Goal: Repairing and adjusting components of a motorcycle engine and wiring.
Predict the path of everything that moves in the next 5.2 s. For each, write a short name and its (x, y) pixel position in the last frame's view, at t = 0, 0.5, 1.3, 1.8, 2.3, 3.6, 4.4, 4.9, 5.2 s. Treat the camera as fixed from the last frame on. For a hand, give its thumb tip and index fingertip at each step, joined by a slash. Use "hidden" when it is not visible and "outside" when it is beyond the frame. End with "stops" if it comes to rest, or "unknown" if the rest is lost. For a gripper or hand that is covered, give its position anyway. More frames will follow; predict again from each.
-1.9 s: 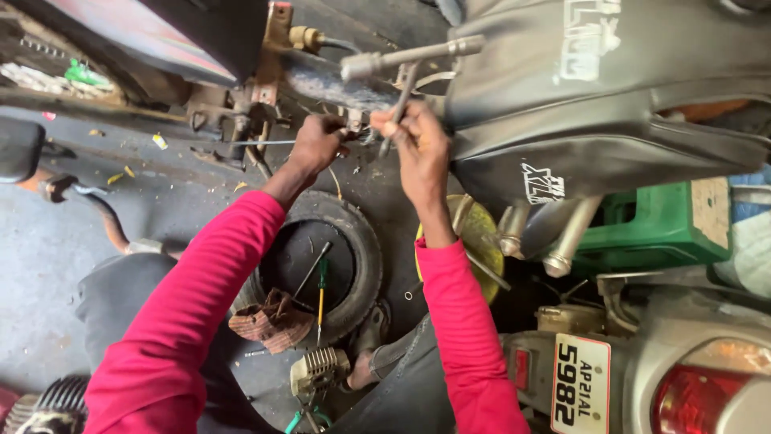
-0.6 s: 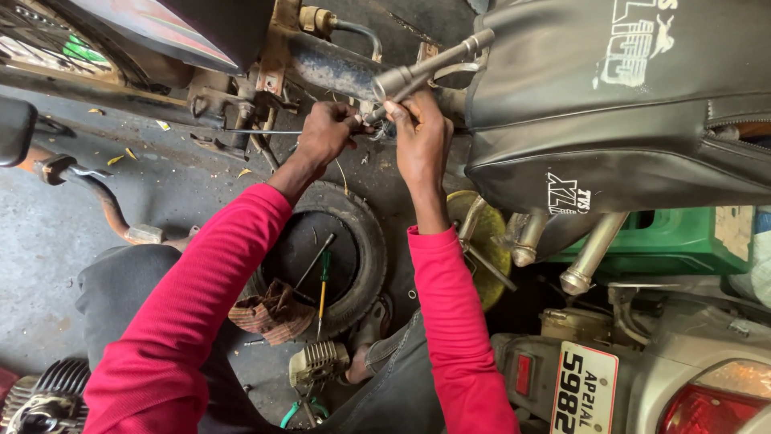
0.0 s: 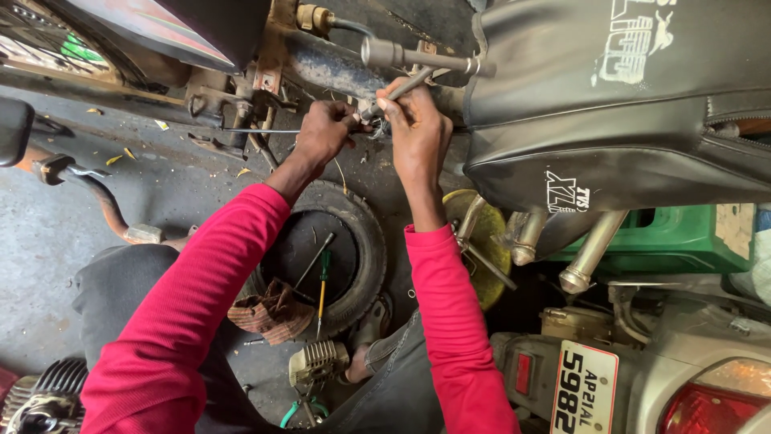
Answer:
T-handle socket wrench: (411, 82) (419, 82) (409, 77) (432, 65) (383, 101) (383, 122) (354, 163) (327, 125) (310, 77)
left hand: (360, 114)/(363, 119) (357, 112)/(361, 117) (358, 113)/(360, 114) (355, 112)/(357, 114) (353, 112)/(353, 110) (352, 107)/(353, 105) (345, 107)/(348, 104) (356, 109)/(361, 113) (355, 109)/(363, 110)
right hand: (385, 99)/(390, 86) (386, 96)/(394, 85) (378, 91)/(390, 83) (408, 84)/(407, 76) (404, 133)/(397, 94) (393, 153)/(398, 126) (366, 160)/(346, 146) (339, 121)/(335, 104) (330, 90)/(337, 84)

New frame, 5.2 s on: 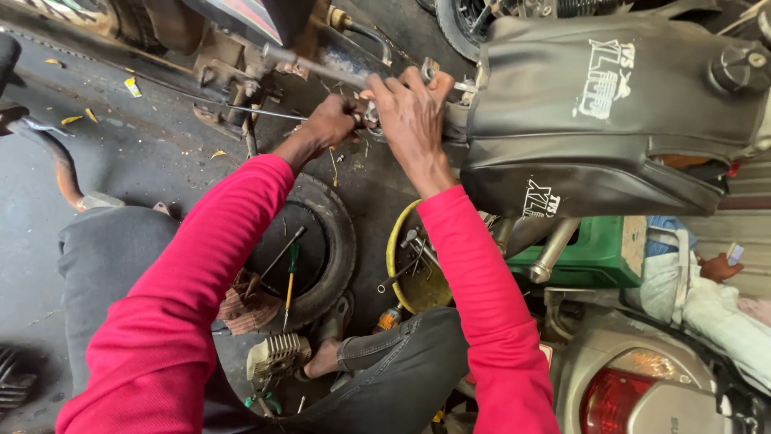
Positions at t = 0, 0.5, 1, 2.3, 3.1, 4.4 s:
T-handle socket wrench: (349, 77) (353, 79) (401, 55) (449, 146) (355, 177) (384, 149)
left hand: (364, 115)/(370, 117) (362, 114)/(368, 115) (368, 119)/(367, 116) (384, 152)/(412, 125) (372, 128)/(377, 114) (365, 107)/(369, 100)
right hand: (365, 91)/(371, 87) (367, 87)/(381, 89) (393, 81)/(408, 77) (443, 132)/(436, 132) (394, 204)/(385, 190) (390, 203)/(392, 182)

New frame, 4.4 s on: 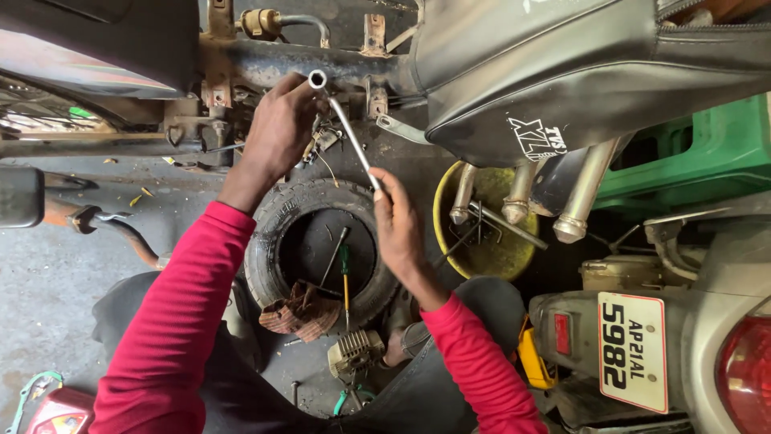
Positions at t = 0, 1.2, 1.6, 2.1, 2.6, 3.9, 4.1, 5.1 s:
T-handle socket wrench: (353, 140) (359, 135) (316, 162) (300, 142) (283, 116) (282, 88) (280, 93) (293, 99)
left hand: (318, 104)/(322, 93) (321, 110)/(329, 97) (318, 111)/(328, 100) (311, 114)/(320, 88) (301, 124)/(310, 109) (239, 129)/(224, 112) (242, 126)/(229, 109) (321, 106)/(304, 95)
right hand: (381, 194)/(377, 170) (389, 183)/(378, 171) (302, 201)/(291, 191) (288, 203)/(273, 181) (230, 147)/(225, 137) (207, 99)/(217, 85) (202, 103)/(208, 97) (267, 136)/(268, 120)

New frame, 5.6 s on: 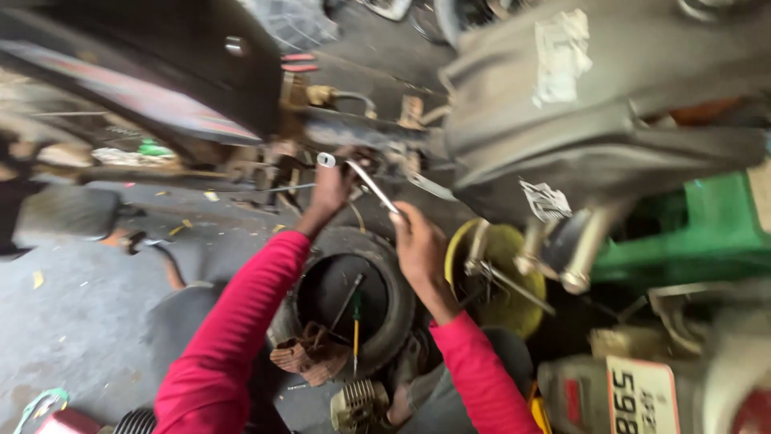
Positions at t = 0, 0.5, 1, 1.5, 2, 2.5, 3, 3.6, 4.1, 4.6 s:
T-handle socket wrench: (375, 190) (403, 180) (402, 177) (390, 188) (341, 187) (320, 146) (323, 148) (293, 135) (407, 268) (394, 263)
left hand: (361, 164)/(363, 151) (355, 166)/(358, 156) (355, 163)/(363, 154) (362, 151)/(372, 156) (357, 167)/(360, 151) (327, 153)/(352, 150) (348, 173)/(352, 141) (297, 158)/(333, 138) (260, 273)/(266, 238) unknown
right hand: (396, 212)/(399, 202) (428, 212)/(429, 198) (425, 200)/(428, 187) (404, 217)/(398, 202) (327, 198)/(318, 202) (290, 140)/(285, 140) (295, 140)/(289, 139) (269, 147)/(266, 141) (380, 306)/(377, 302) (378, 280)/(374, 279)

